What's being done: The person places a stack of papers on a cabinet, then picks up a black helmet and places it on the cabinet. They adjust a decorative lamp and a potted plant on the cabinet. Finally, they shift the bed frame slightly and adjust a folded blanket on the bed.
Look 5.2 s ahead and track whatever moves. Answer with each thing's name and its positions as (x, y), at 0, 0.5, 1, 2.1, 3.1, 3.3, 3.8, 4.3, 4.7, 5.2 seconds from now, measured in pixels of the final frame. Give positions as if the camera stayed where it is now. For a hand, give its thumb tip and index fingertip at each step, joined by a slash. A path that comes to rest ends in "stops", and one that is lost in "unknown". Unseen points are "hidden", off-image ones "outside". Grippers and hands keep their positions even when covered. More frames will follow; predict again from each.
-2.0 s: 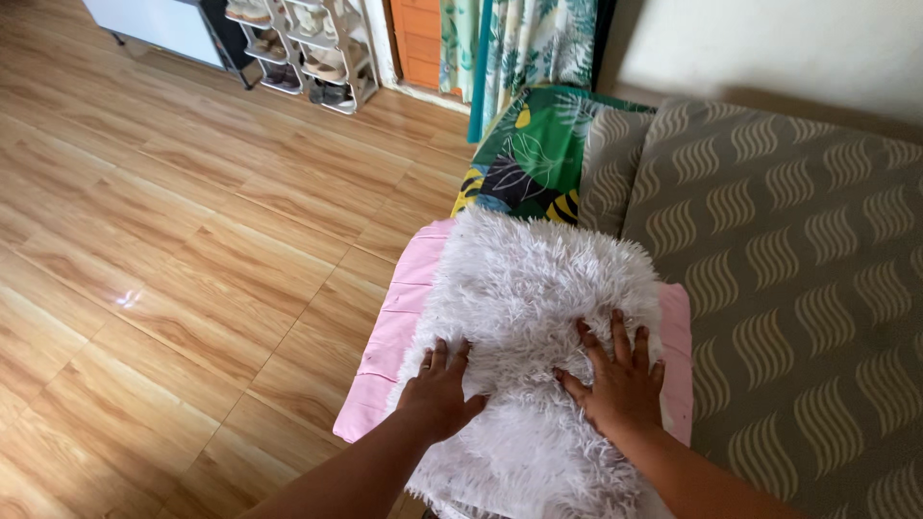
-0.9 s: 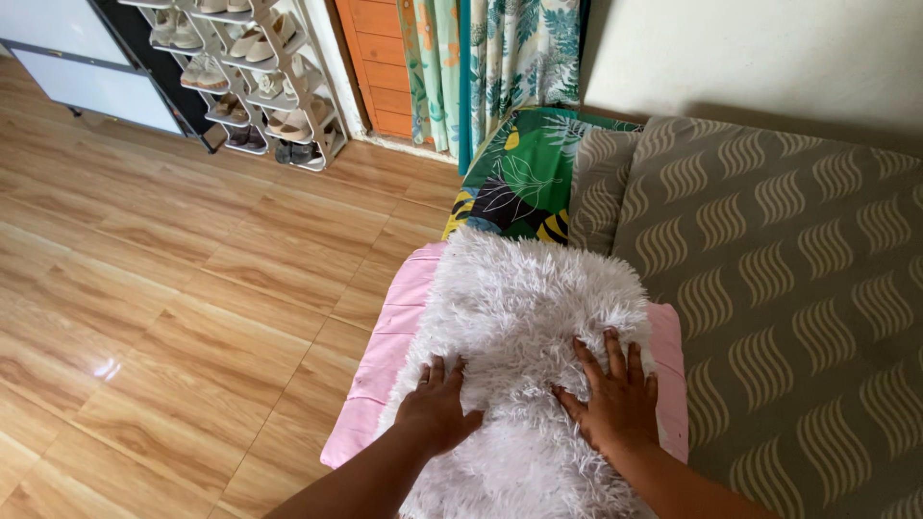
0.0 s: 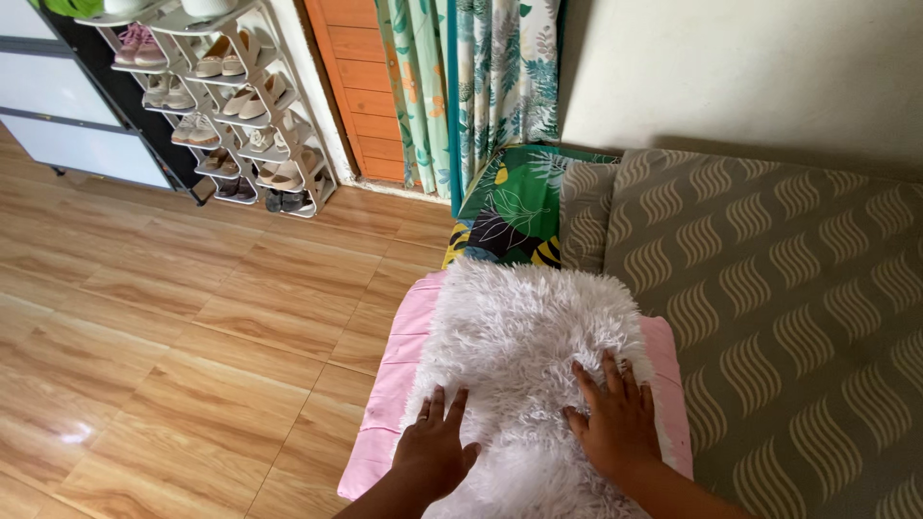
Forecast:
fern-print curtain with teal edges: (502, 75) (502, 75) (502, 75) (502, 75) outside outside outside outside outside outside
left hand: (476, 450)/(459, 386) (388, 394)/(395, 326) (287, 260)/(302, 206) (405, 129)/(414, 90) (464, 79)/(480, 77) (470, 75)/(492, 54) (439, 54)/(445, 31) (461, 65)/(467, 59) (505, 67)/(518, 53) (515, 76)/(515, 72)
right hand: (567, 410)/(577, 363) (495, 375)/(524, 333) (387, 282)/(424, 249) (465, 146)/(500, 127) (479, 11)/(492, 10) (461, 6)/(468, 3) (539, 45)/(569, 48) outside (497, 21)/(508, 23) (511, 7)/(516, 12)

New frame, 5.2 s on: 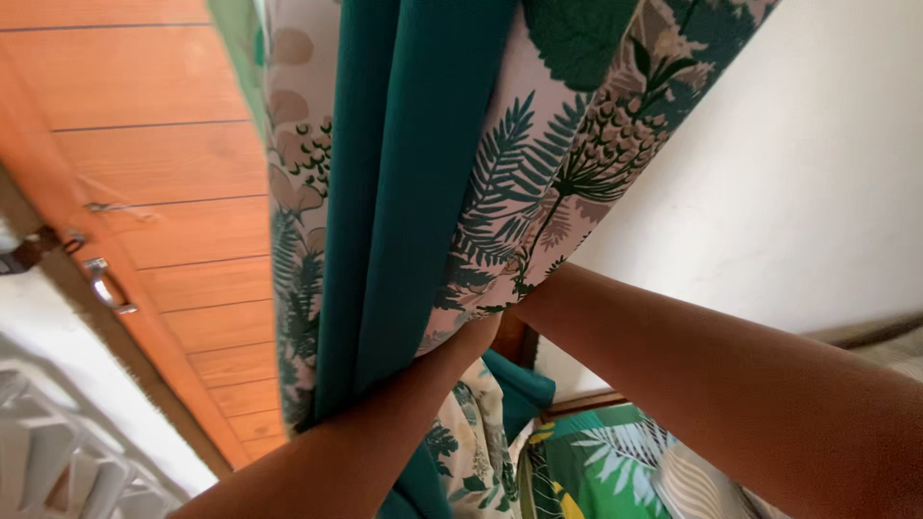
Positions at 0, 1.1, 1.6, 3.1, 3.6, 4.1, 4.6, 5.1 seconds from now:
fern-print curtain with teal edges: (461, 202) (595, 229) (652, 273) stops
left hand: (499, 326)/(486, 315) (611, 410)/(599, 346) (642, 452)/(635, 389) outside/(726, 518) outside outside outside outside
right hand: (502, 258)/(495, 252) (682, 512)/(709, 486) outside outside outside outside outside unknown

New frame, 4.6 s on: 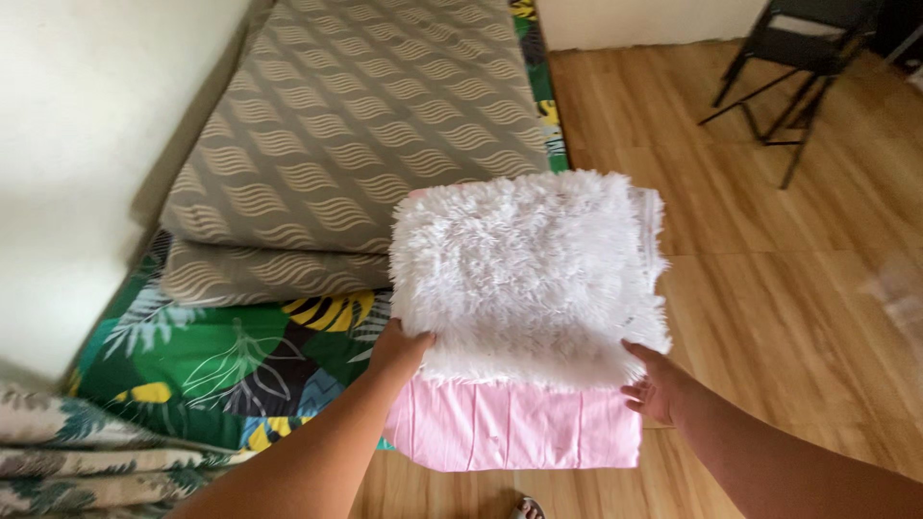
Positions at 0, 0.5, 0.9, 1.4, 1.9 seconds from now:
white fluffy folded blanket: (528, 278) (519, 195) (503, 222) (369, 133) (333, 191)
left hand: (433, 334)/(415, 326) (381, 110)/(393, 100) (390, 193)/(404, 199) (197, 44)/(217, 48) (309, 285)/(281, 280)
right hand: (625, 342)/(646, 369) (645, 195)/(649, 227) (607, 60)/(616, 91) (495, 17)/(514, 37) (500, 240)/(520, 235)

